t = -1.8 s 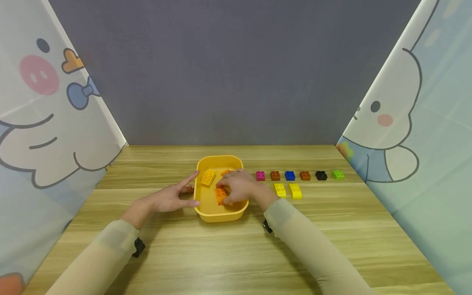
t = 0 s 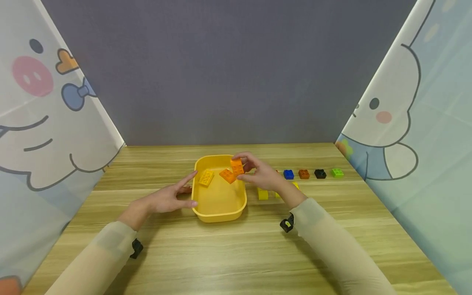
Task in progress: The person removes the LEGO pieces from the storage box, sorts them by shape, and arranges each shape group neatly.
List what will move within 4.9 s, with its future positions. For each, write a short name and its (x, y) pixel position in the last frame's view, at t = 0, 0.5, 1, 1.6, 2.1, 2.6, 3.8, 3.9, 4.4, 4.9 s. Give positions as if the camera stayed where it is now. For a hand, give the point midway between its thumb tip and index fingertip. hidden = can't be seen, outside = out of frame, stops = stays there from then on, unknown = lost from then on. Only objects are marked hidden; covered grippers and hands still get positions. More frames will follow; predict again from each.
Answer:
orange LEGO brick: (237, 167) (283, 169) (309, 180) (311, 189) stops
right hand: (234, 170) (283, 172) (311, 183) (313, 191) (313, 191) (315, 187) (227, 176) (220, 176) (205, 180) (205, 187)

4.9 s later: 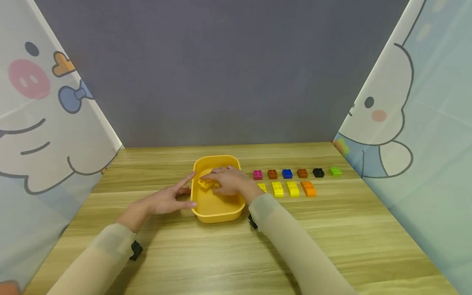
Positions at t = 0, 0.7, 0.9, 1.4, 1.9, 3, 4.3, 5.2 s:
yellow LEGO brick: (205, 183) (207, 181) (208, 182) (211, 184) (212, 166) (305, 173) (327, 187) (327, 187)
right hand: (204, 188) (204, 183) (203, 182) (206, 186) (208, 168) (309, 175) (331, 186) (322, 174)

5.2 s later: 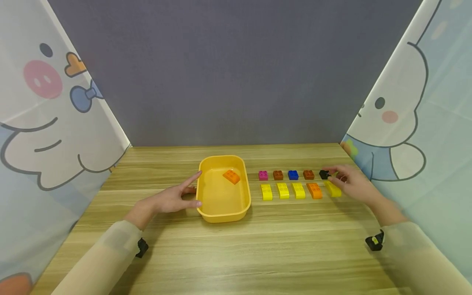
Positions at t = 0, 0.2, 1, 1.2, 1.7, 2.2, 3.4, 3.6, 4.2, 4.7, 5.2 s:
orange LEGO brick: (232, 176) (232, 176) (232, 176) (232, 176) (228, 178) (227, 183) (245, 171) (251, 168) (283, 171) (338, 173) hidden
right hand: (329, 176) (312, 176) (231, 171) (224, 172) (222, 181) (222, 185) (241, 172) (246, 171) (286, 174) (343, 175) unknown

